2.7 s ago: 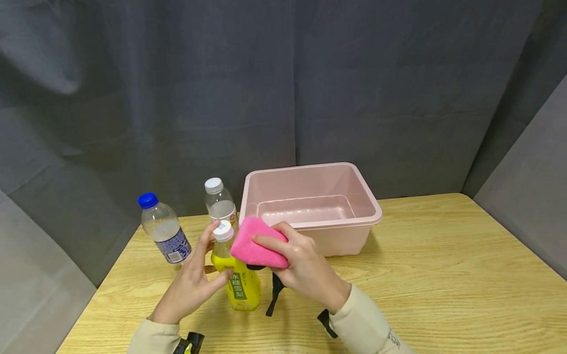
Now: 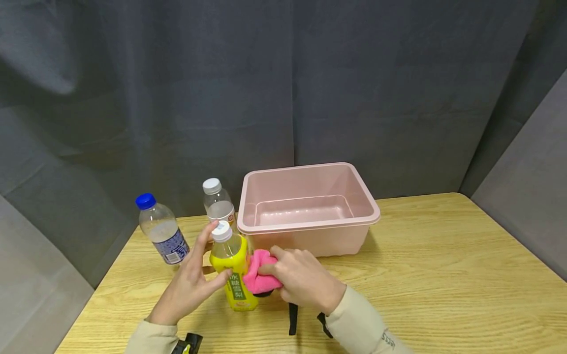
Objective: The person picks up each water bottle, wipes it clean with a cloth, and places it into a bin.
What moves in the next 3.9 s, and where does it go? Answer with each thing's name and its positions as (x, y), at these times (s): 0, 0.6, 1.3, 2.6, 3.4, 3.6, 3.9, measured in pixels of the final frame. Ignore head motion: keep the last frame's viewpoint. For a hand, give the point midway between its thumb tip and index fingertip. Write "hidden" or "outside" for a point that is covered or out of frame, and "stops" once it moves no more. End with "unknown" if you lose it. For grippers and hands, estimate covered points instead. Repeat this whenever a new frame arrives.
pink cloth with black trim: (261, 272) (266, 289) (267, 290) (259, 257) (262, 255) (263, 279) (266, 288)
right hand: (281, 276) (286, 290) (285, 291) (273, 254) (278, 263) (285, 279) (286, 285)

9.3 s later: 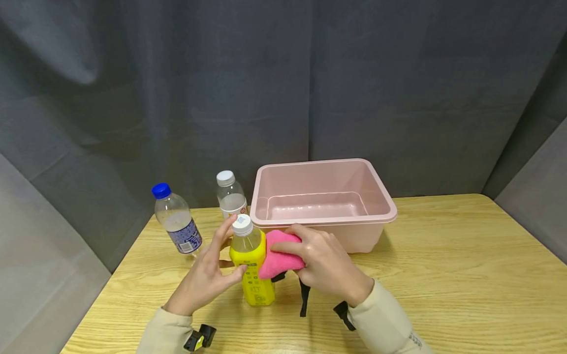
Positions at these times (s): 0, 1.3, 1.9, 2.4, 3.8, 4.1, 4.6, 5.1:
pink cloth with black trim: (282, 254) (281, 271) (283, 280) (284, 248) (284, 279) (283, 280) (282, 266) (284, 235)
right hand: (293, 251) (300, 272) (304, 277) (296, 247) (300, 279) (300, 281) (297, 265) (293, 238)

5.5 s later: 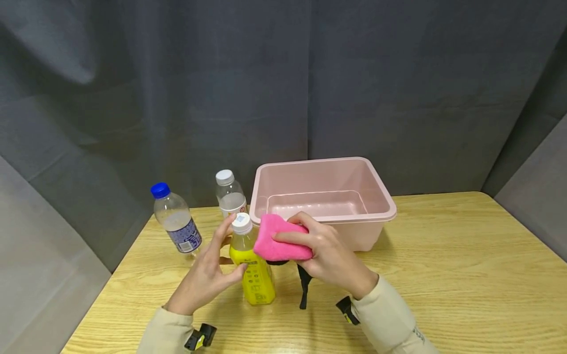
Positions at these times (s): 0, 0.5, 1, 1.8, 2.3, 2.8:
pink cloth with black trim: (281, 239) (283, 269) (284, 275) (282, 241) (279, 234) (283, 253)
right hand: (293, 244) (298, 271) (300, 274) (291, 241) (288, 240) (297, 259)

